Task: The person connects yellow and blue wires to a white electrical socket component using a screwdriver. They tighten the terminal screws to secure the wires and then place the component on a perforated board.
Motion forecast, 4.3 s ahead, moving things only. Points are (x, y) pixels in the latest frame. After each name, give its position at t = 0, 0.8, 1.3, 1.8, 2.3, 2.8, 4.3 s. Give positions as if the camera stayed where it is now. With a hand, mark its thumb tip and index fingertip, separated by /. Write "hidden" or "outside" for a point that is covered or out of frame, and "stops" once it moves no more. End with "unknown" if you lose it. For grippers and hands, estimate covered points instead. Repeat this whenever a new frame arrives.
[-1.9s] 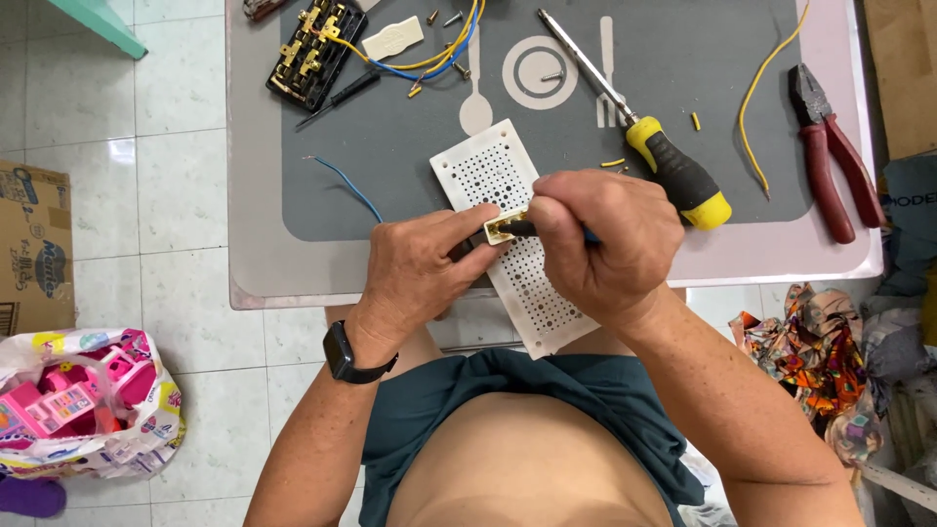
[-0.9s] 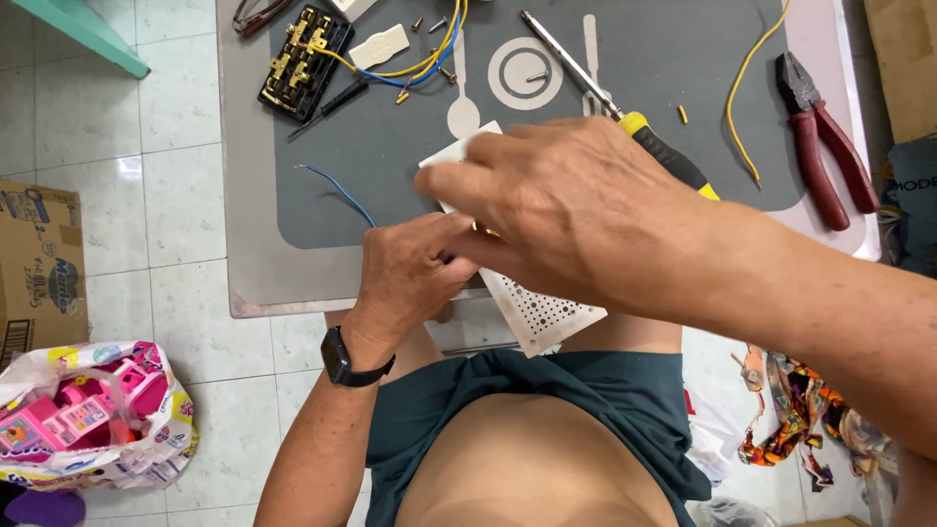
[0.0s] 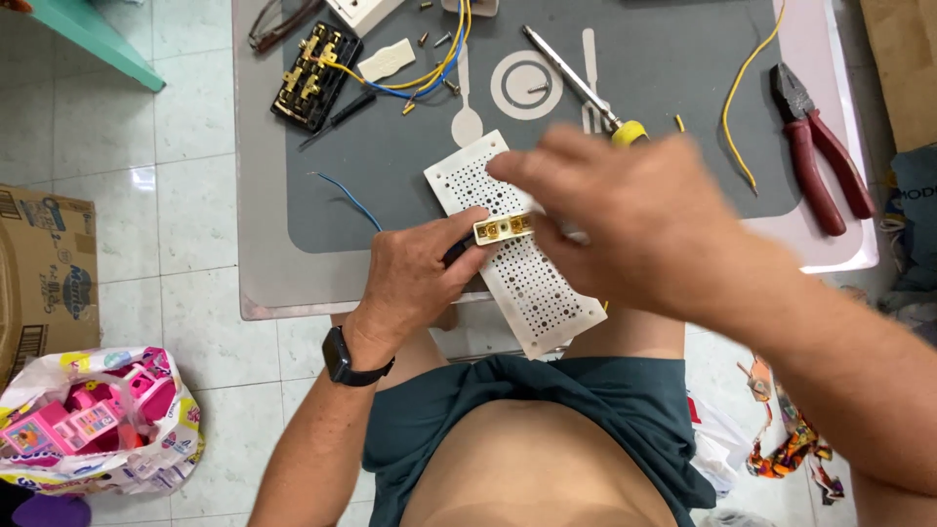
small white socket component with brass terminals: (504, 228) (608, 183) (639, 180) (625, 190) (593, 196) (559, 201) (529, 223)
black precision screwdriver with blue cap: hidden hidden (679, 220) (659, 226) hidden hidden (701, 273)
short blue wire: (357, 202) (405, 168) (576, 205) (536, 203) (502, 201) (474, 200) (425, 218)
short yellow wire: (605, 306) hidden hidden hidden hidden hidden (591, 225)
left hand: (488, 240)/(485, 216) (559, 226)/(562, 218) (627, 223)/(626, 205) (607, 204)/(565, 283) (541, 203)/(511, 233) (515, 209)/(511, 177) (497, 239)/(521, 196)
right hand: (537, 204)/(497, 167) (585, 185)/(626, 156) (617, 179)/(659, 153) (617, 185)/(639, 169) (613, 186)/(623, 178) (572, 198)/(582, 181) (740, 303)/(764, 266)

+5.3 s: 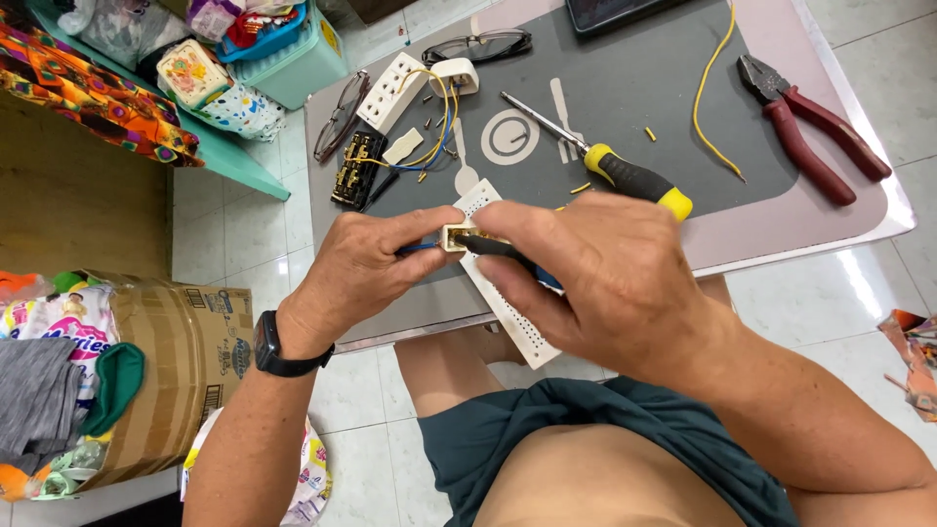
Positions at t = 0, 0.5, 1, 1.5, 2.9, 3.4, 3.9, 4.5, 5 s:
small white socket component with brass terminals: (463, 239) (469, 239) (475, 234) (475, 229) (496, 207) (485, 223) (460, 239) stops
black precision screwdriver with blue cap: (505, 252) (486, 241) (515, 232) hidden (532, 204) (551, 227) (522, 255) (561, 348) (550, 368)
short blue wire: (417, 247) (418, 249) (419, 244) (417, 245) (372, 288) (372, 288) (412, 296) (345, 329) (376, 352)
short yellow wire: (564, 204) (582, 190) (576, 276) hidden hidden (561, 279) (516, 204) (555, 218) (555, 218)
left hand: (444, 246)/(456, 220) (441, 248)/(456, 218) (448, 245)/(456, 215) (457, 245)/(454, 218) (319, 206)/(340, 205) (325, 252)/(342, 258) (429, 280)/(430, 271) (438, 352)/(446, 343) (462, 394)/(459, 384)
right hand: (483, 255)/(484, 223) (507, 224)/(489, 212) (524, 233)/(512, 201) (491, 255)/(492, 186) (508, 216)/(503, 192) (511, 229)/(485, 204) (479, 277)/(464, 231) (476, 324)/(500, 359) (498, 398)/(540, 411)

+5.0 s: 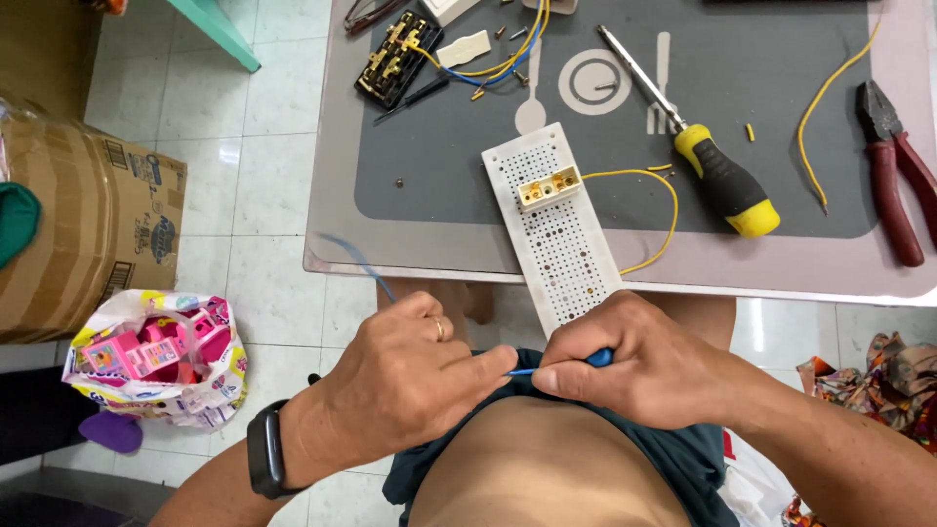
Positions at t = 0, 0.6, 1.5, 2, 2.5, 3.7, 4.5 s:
small white socket component with brass terminals: (549, 189) (520, 181) (544, 207) (551, 216) (550, 222) (555, 217) (541, 229)
black precision screwdriver with blue cap: (602, 359) (583, 181) (631, 183) (637, 190) (636, 204) (629, 226) (614, 240)
short blue wire: (384, 287) (468, 251) (372, 237) (377, 231) (381, 228) (418, 233) (407, 224)
short yellow wire: (675, 201) (614, 261) (614, 255) (616, 260) (619, 269) (611, 275) hidden
left hand: (506, 367)/(504, 355) (447, 249)/(425, 280) (485, 231)/(480, 257) (500, 236)/(478, 279) (506, 244)/(489, 290) (530, 226)/(522, 244) (485, 251)/(499, 254)
right hand: (535, 377)/(576, 400) (542, 185)/(538, 185) (570, 213)/(545, 188) (574, 221)/(548, 196) (563, 237)/(549, 198) (574, 214)/(565, 194) (566, 227)/(555, 207)

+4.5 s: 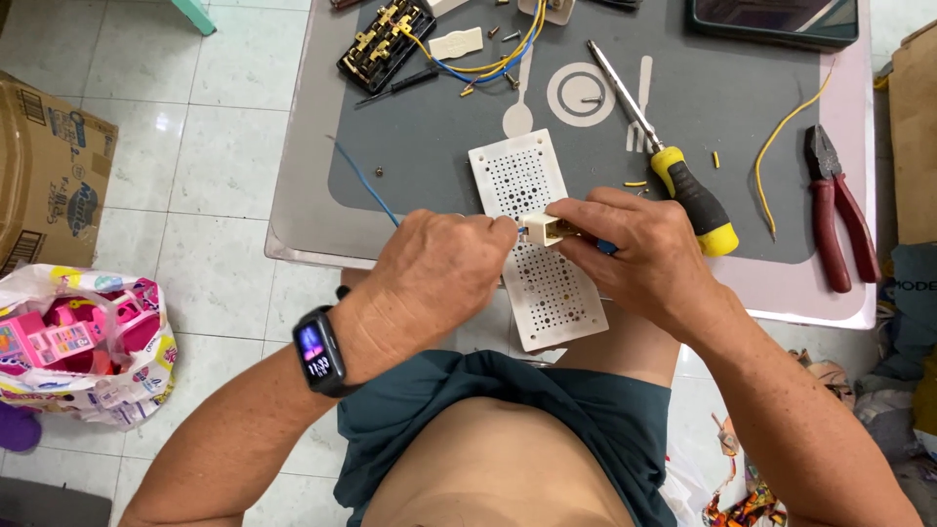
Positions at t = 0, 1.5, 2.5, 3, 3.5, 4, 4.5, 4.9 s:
small white socket component with brass terminals: (543, 228) (559, 240) (634, 161) (655, 167) (638, 179) (601, 187) (553, 238) (532, 235)
black precision screwdriver with blue cap: (606, 246) (632, 237) (676, 235) (697, 243) (666, 254) (622, 263) (762, 253) (705, 242)
short blue wire: (389, 214) (423, 216) (715, 147) (787, 180) (643, 179) (556, 105) (444, 190) (447, 218)
short yellow wire: hidden (606, 197) hidden hidden (699, 189) (662, 196) hidden hidden
left hand: (473, 247)/(488, 252) (514, 249)/(517, 243) (693, 197)/(669, 203) (688, 190)/(661, 207) (607, 183)/(599, 221) (566, 175)/(531, 210) (508, 248)/(505, 237) (514, 233)/(515, 250)
right hand: (560, 230)/(552, 208) (573, 248)/(563, 217) (637, 179)/(662, 153) (660, 170)/(687, 159) (648, 189)/(676, 173) (609, 203)/(628, 186) (617, 234)/(602, 245) (590, 243)/(574, 242)

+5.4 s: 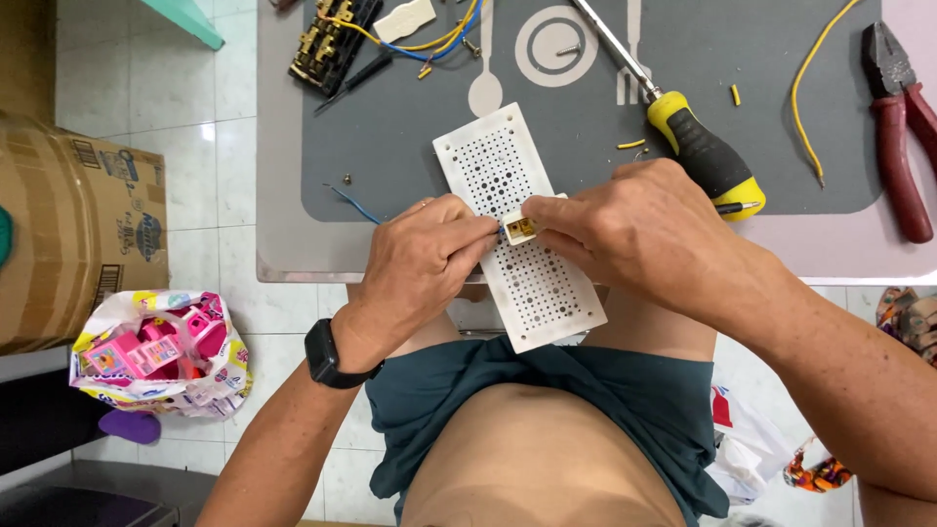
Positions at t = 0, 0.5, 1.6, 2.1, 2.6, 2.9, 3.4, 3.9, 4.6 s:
small white socket component with brass terminals: (521, 227) (518, 221) (540, 211) stops
black precision screwdriver with blue cap: (728, 209) (720, 191) hidden (756, 116) (673, 165) (667, 179) (697, 173) (689, 167) (581, 190)
short blue wire: (369, 215) (373, 212) (479, 235) (479, 235) (479, 235) (479, 235) (479, 235) (479, 235) (366, 205)
short yellow wire: hidden hidden (681, 232) (681, 232) (681, 232) (681, 232) (681, 232) (681, 232) (595, 194)
tiny terminal screw: (347, 180) (347, 180) hidden hidden (510, 108) (520, 128) (542, 163) (534, 159) (485, 191)
left hand: (489, 226)/(485, 241) (488, 213)/(487, 232) (353, 185)/(355, 179) (377, 142)/(397, 125) (498, 114)/(515, 101) (504, 133)/(518, 116) (532, 171)/(537, 157) (514, 182)/(521, 119) (513, 217)/(490, 194)
right hand: (543, 226)/(547, 217) (540, 214)/(567, 217) unknown

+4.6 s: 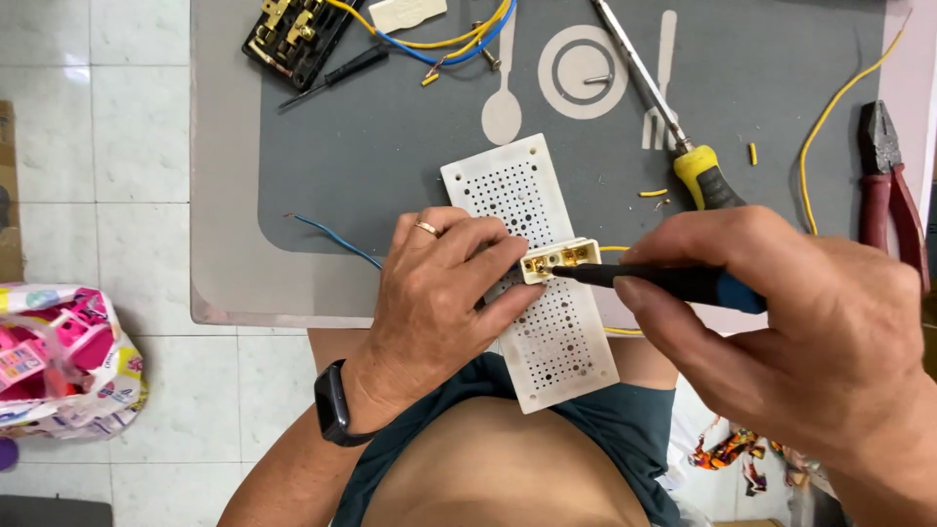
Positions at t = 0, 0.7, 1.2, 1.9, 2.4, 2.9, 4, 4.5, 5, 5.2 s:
small white socket component with brass terminals: (559, 261) (554, 260) (533, 267) (543, 260) (531, 264) (539, 263) (539, 274) (558, 243) (554, 252) (561, 257)
black precision screwdriver with blue cap: (659, 281) (614, 286) (564, 296) (561, 276) (547, 281) (556, 283) hidden (569, 283) (573, 316) (566, 294)
short blue wire: (366, 255) (365, 254) (361, 259) (362, 264) (362, 263) (362, 262) hidden (349, 282) (360, 303) (367, 309)
short yellow wire: (618, 249) (663, 323) hidden hidden hidden hidden hidden (685, 299) (686, 314) (694, 315)
left hand: (540, 276)/(519, 251) (537, 275)/(520, 254) (530, 273)/(516, 260) (511, 269)/(513, 259) (524, 273)/(512, 262) (512, 274)/(509, 260) (539, 289)/(520, 283) (531, 274)/(523, 260) (537, 286)/(529, 269) (539, 286)/(530, 271)
right hand: (633, 270)/(645, 250) (579, 289)/(599, 265) (546, 311)/(601, 296) (524, 284)/(644, 275) (546, 267)/(623, 281) (534, 292)/(632, 280) (582, 293)/(617, 296) (552, 248)/(625, 230) (593, 286)/(626, 273) (570, 258)/(620, 230)

